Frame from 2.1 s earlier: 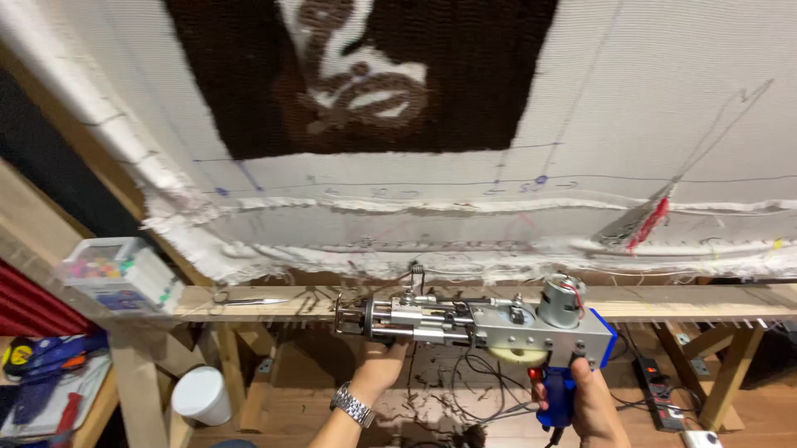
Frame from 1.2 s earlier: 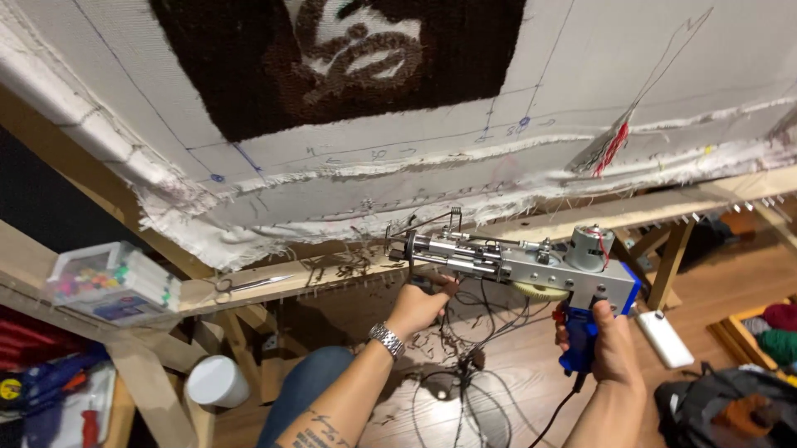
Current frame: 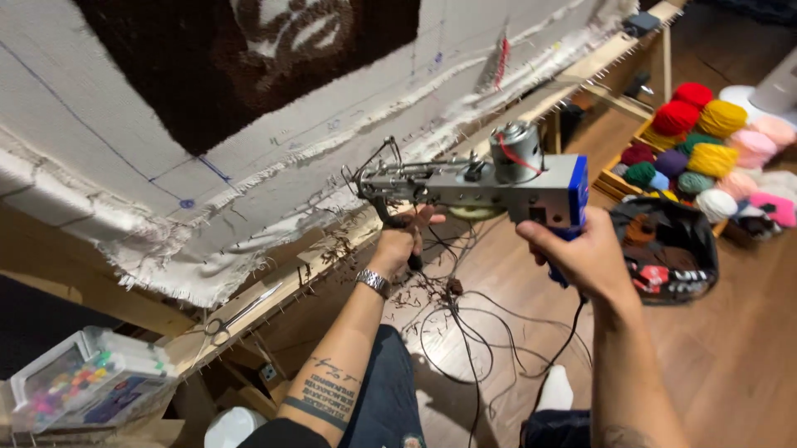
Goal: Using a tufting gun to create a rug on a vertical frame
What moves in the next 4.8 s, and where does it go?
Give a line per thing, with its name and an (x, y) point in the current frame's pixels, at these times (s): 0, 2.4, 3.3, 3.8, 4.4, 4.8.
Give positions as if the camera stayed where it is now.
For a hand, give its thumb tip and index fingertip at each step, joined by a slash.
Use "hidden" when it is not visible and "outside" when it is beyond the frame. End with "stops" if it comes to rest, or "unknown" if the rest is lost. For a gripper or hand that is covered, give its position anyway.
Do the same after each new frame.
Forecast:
silver and blue tufting gun: (498, 193) (637, 153) (572, 221) (557, 211) (555, 208) (530, 169)
black chair with armrests: (560, 429) hidden outside outside outside outside
left hand: (416, 223)/(418, 220) (542, 159)/(546, 170) (488, 218)/(491, 224) (471, 223)/(469, 217) (473, 212)/(480, 228) (443, 195)/(452, 202)

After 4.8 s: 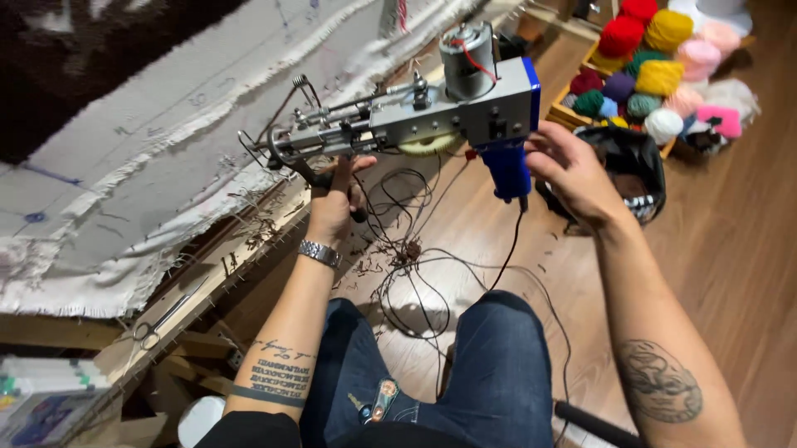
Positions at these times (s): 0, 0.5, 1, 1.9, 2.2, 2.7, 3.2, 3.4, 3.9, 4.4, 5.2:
silver and blue tufting gun: (430, 118) (436, 121) (437, 114) (352, 159) (330, 142) (271, 90) (253, 82) (249, 80) (239, 85) (200, 90) (217, 93)
strand of dark brown yarn: hidden hidden (359, 207) (296, 241) (278, 225) (234, 211) (226, 205) (227, 203) (228, 201) (249, 190) (243, 179)
left hand: (342, 159)/(355, 166) (356, 178)/(366, 176) (348, 154)/(365, 152) (268, 193)/(291, 191) (242, 179)/(257, 167) (175, 127)/(187, 115) (162, 120)/(175, 109) (161, 120)/(175, 108) (159, 118)/(171, 105) (165, 102)/(161, 90) (157, 98)/(150, 86)
right hand: (516, 162)/(513, 138) (479, 151)/(483, 160) (476, 137)/(467, 155) (373, 214)/(389, 210) (346, 227)/(360, 212) (268, 204)/(288, 188) (261, 190)/(276, 174) (258, 192)/(272, 172) (234, 198)/(242, 186) (163, 196)/(179, 225) (219, 207)/(232, 187)

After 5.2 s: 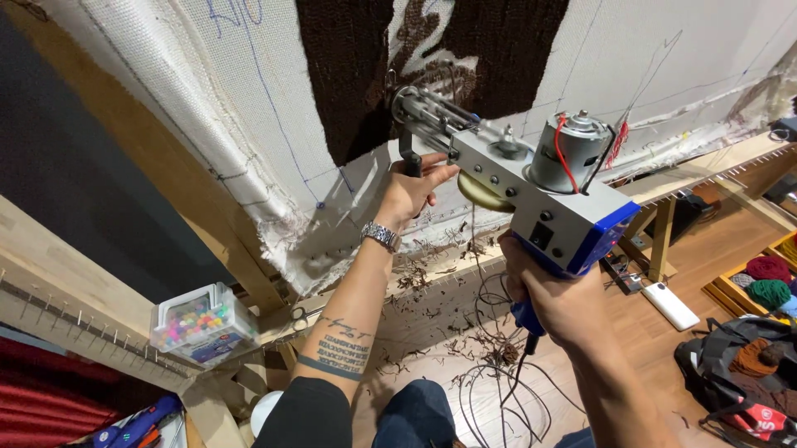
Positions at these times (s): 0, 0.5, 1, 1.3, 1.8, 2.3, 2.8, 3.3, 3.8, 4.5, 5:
silver and blue tufting gun: (517, 187) (514, 184) (515, 180) (512, 178) (514, 173) (571, 185) (644, 198) (681, 210) (682, 226) (610, 213) (590, 202)
strand of dark brown yarn: (474, 243) (471, 244) (467, 246) (481, 237) (479, 236) (463, 250) (485, 253) (500, 257) (515, 268) (474, 276) (480, 265)
left hand: (455, 170)/(445, 158) (452, 165)/(444, 155) (455, 158)/(445, 151) (446, 158)/(438, 148) (442, 154)/(438, 144) (463, 169)/(479, 162) (502, 180)/(517, 179) (526, 179)/(536, 178) (526, 199)/(542, 196) (496, 220)/(490, 228) (496, 201)/(494, 203)
right hand: (504, 269)/(519, 258) (498, 242)/(505, 253) (499, 237)/(506, 258) (496, 234)/(498, 257) (501, 239)/(500, 231) (554, 258)/(547, 250) (629, 287)/(600, 263) (667, 301)/(626, 270) (676, 315)/(638, 290) (614, 294)/(595, 276) (585, 281)/(581, 266)

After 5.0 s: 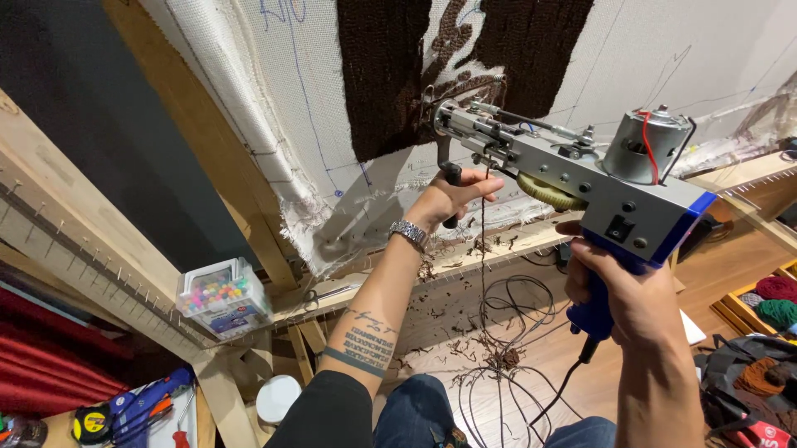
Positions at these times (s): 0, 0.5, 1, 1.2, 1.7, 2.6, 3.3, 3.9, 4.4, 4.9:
silver and blue tufting gun: (583, 182) (560, 171) (524, 167) (522, 166) (553, 177) (623, 194) (579, 182) (533, 167) (526, 161) (589, 185)
strand of dark brown yarn: (483, 243) (475, 233) (468, 228) (470, 224) (477, 231) (499, 246) (480, 241) (469, 226) (471, 214) (486, 234)
left hand: (500, 183)/(499, 188) (490, 171)/(491, 179) (469, 161)/(466, 162) (471, 152)/(462, 153) (483, 169)/(483, 157) (509, 181)/(521, 180) (490, 181)/(498, 182) (474, 159)/(476, 166) (472, 149)/(473, 148) (496, 176)/(507, 178)
right hand: (573, 245)/(572, 235) (547, 236)/(540, 221) (506, 220)/(512, 233) (504, 219)/(507, 224) (536, 229)/(540, 232) (615, 262)/(596, 242) (571, 239)/(556, 226) (517, 217)/(519, 222) (514, 212)/(512, 215) (578, 244)/(579, 232)

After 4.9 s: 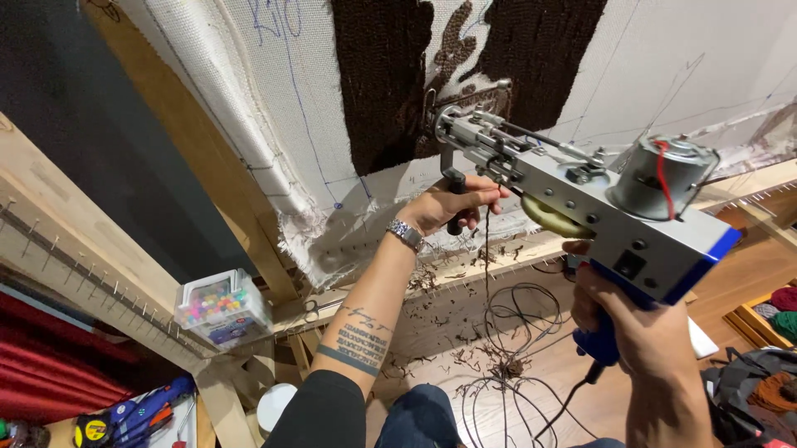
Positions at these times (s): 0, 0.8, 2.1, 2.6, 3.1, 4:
silver and blue tufting gun: (594, 209) (674, 227) (608, 228) (588, 210) (566, 202) (528, 186)
strand of dark brown yarn: (486, 255) (556, 263) (496, 267) (475, 261) (480, 259) (483, 247)
left hand: (496, 195)/(508, 196) (438, 123)/(415, 104) (512, 212)/(511, 218) (491, 214)/(488, 221) (495, 202)/(490, 204) (474, 177)/(458, 179)
right hand: (581, 275)/(582, 261) (651, 302)/(639, 308) (600, 296)/(596, 291) (580, 277)/(575, 265) (553, 266)/(546, 248) (505, 235)/(506, 247)

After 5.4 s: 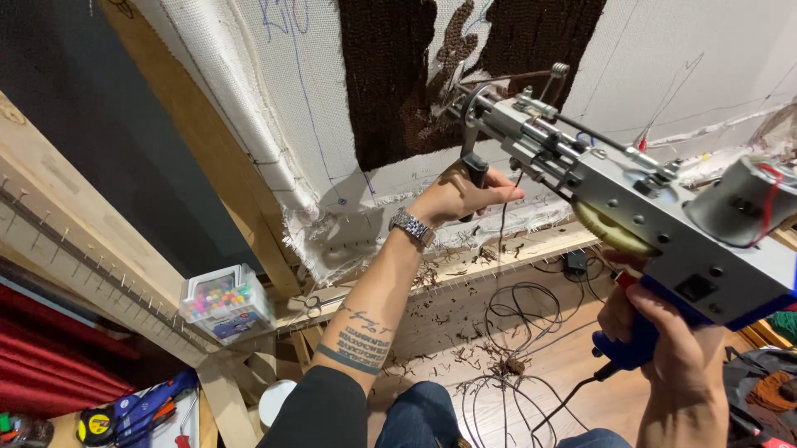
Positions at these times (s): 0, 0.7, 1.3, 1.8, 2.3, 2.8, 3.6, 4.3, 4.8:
silver and blue tufting gun: (641, 218) (597, 202) (586, 203) (585, 204) (564, 196) (532, 187) (576, 203) (634, 219) (590, 207)
strand of dark brown yarn: (499, 249) (479, 255) (479, 254) (483, 253) (491, 246) (484, 244) (468, 250) (502, 262) (484, 260)
left hand: (519, 196)/(515, 203) (495, 215)/(495, 213) (491, 211)/(489, 210) (490, 207)/(488, 209) (499, 196)/(499, 198) (478, 178)/(466, 173) (489, 188)/(494, 189) (512, 202)/(526, 197) (499, 206)/(503, 206)
right hand: (635, 293)/(616, 282) (589, 267)/(584, 267) (577, 263)/(560, 242) (574, 262)/(561, 247) (550, 250)/(544, 235) (514, 241)/(518, 236) (562, 261)/(555, 245) (618, 292)/(597, 272) (581, 270)/(569, 260)

